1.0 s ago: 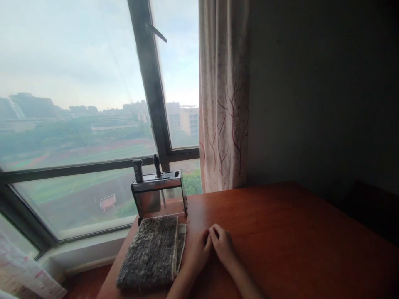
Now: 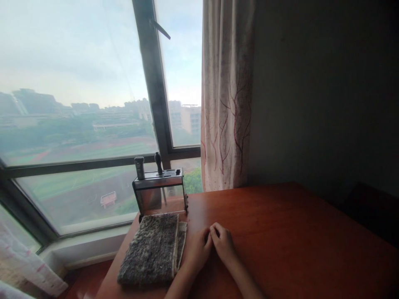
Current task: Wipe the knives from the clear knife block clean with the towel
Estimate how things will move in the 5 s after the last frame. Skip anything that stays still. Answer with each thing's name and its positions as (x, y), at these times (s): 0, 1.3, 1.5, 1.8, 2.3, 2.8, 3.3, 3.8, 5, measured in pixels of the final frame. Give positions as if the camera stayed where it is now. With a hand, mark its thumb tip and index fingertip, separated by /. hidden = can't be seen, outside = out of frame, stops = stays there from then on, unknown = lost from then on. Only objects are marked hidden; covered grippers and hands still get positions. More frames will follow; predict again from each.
gray folded towel: (153, 249) (153, 249) (153, 249) (153, 249) (153, 249) (162, 246) (198, 247) (202, 249) (203, 249)
clear knife block: (160, 194) (160, 194) (160, 194) (160, 194) (160, 194) (160, 194) (160, 194) (160, 194) (190, 195)
left hand: (210, 234)/(214, 235) (211, 233)/(215, 235) (211, 234)/(215, 234) (211, 234)/(215, 237) (195, 226)/(197, 217) (162, 236)/(161, 223) (197, 238)/(195, 224) (189, 222)/(186, 210) (171, 198)/(167, 183)
right hand: (212, 228)/(210, 236) (211, 227)/(210, 237) (211, 227)/(211, 237) (211, 227)/(210, 236) (210, 227)/(209, 238) (210, 229)/(209, 238) (213, 231)/(206, 224) (218, 224)/(212, 216) unknown

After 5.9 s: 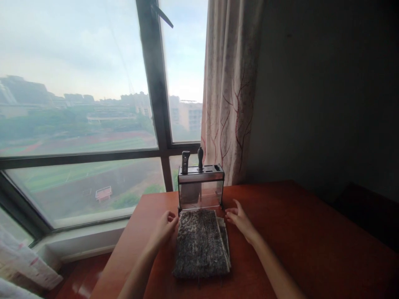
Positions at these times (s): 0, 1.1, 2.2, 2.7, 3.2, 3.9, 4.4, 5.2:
gray folded towel: (201, 243) (208, 246) (204, 235) (207, 239) stops
black-handled cleaver: (188, 184) (188, 184) (188, 184) (188, 184) (188, 184) (192, 181) (194, 180) (193, 148)
left hand: (178, 215)/(176, 218) (192, 224)/(189, 224) (189, 224)/(193, 221) (198, 226)/(198, 218) (185, 213)/(188, 213) (193, 157)/(187, 152) (193, 152)/(189, 156) (182, 113)/(179, 119)
right hand: (229, 211)/(232, 198) (217, 229)/(218, 209) (226, 215)/(209, 221) (221, 233)/(211, 228) (218, 227)/(210, 231) (217, 226)/(210, 229) stops

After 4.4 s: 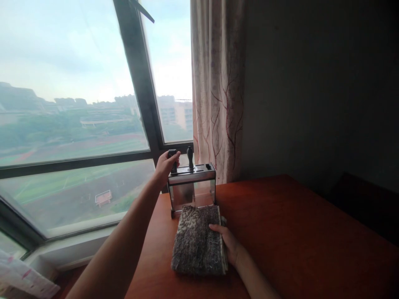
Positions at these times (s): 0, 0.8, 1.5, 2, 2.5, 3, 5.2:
gray folded towel: (199, 240) (199, 239) (199, 240) (200, 238) (206, 234) (210, 240) hidden
black-handled cleaver: (179, 183) (171, 150) (168, 163) (167, 185) (187, 215) (196, 223) (219, 226)
left hand: (181, 153)/(178, 157) (164, 113)/(162, 119) (147, 128)/(146, 133) (134, 162)/(134, 167) (155, 206)/(154, 210) (165, 217)/(165, 216) (186, 224)/(191, 230)
right hand: (210, 226)/(204, 227) (209, 227)/(203, 227) (209, 227)/(203, 228) (211, 225)/(204, 227) (220, 219)/(208, 215) (221, 219)/(210, 216) unknown

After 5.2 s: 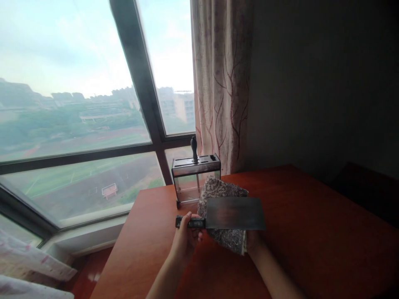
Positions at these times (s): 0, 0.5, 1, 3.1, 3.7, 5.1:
gray folded towel: hidden hidden (233, 212) (230, 227) (216, 227) (236, 214)
black-handled cleaver: (224, 215) (226, 219) (217, 210) (212, 201) (215, 202) (217, 203)
left hand: (192, 213)/(198, 219) (194, 214)/(198, 221) (188, 211)/(193, 216) (182, 211)/(191, 212) (185, 211)/(192, 209) (183, 211)/(191, 217)

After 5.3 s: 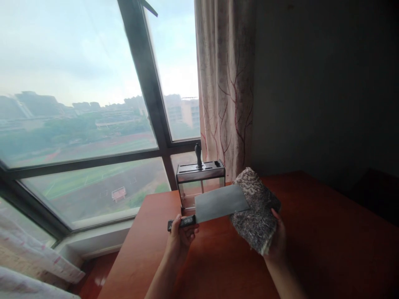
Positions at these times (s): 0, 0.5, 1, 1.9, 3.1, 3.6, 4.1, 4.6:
gray folded towel: (254, 210) (259, 204) (221, 219) (217, 226) (218, 228) (236, 215) (248, 205) (223, 219)
black-handled cleaver: (212, 207) (212, 208) (184, 228) hidden (182, 230) (198, 225) (209, 210) (190, 232)
left hand: (183, 215)/(189, 220) (187, 216)/(195, 217) (197, 222)/(202, 221) unknown
right hand: (270, 209)/(258, 202) (252, 213)/(258, 200) (214, 245)/(210, 214) (212, 252)/(205, 223) (212, 251)/(206, 225) (232, 227)/(225, 212) (242, 216)/(243, 202) (224, 238)/(216, 219)

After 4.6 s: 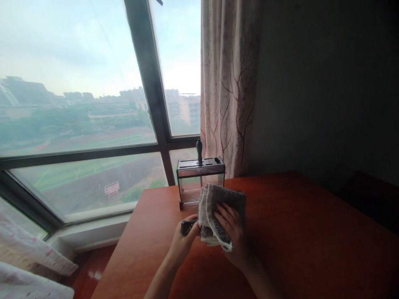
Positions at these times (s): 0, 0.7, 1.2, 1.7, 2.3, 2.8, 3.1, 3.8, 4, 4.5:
gray folded towel: (221, 214) (231, 210) (227, 214) (254, 200) (246, 214) (237, 222) (260, 210) (227, 227) (244, 216) (251, 214)
black-handled cleaver: (189, 226) (197, 230) (197, 232) (223, 216) (215, 200) (218, 200) (222, 201) (228, 206) (229, 205) (232, 208)
left hand: (203, 222)/(205, 220) (209, 229)/(211, 226) (212, 232)/(214, 231) (205, 228)/(210, 221) (189, 215)/(195, 210) (189, 213)/(198, 215) (194, 214)/(199, 217) (201, 220)/(207, 218) (202, 220)/(208, 218) (199, 219)/(208, 221)
right hand: (222, 232)/(215, 214) (228, 228)/(224, 206) (226, 229)/(221, 209) (250, 208)/(252, 198) (255, 208)/(248, 204) (251, 212)/(241, 208) (269, 207)/(258, 201) (245, 213)/(231, 210) (260, 208)/(247, 203) (267, 205)/(249, 197)

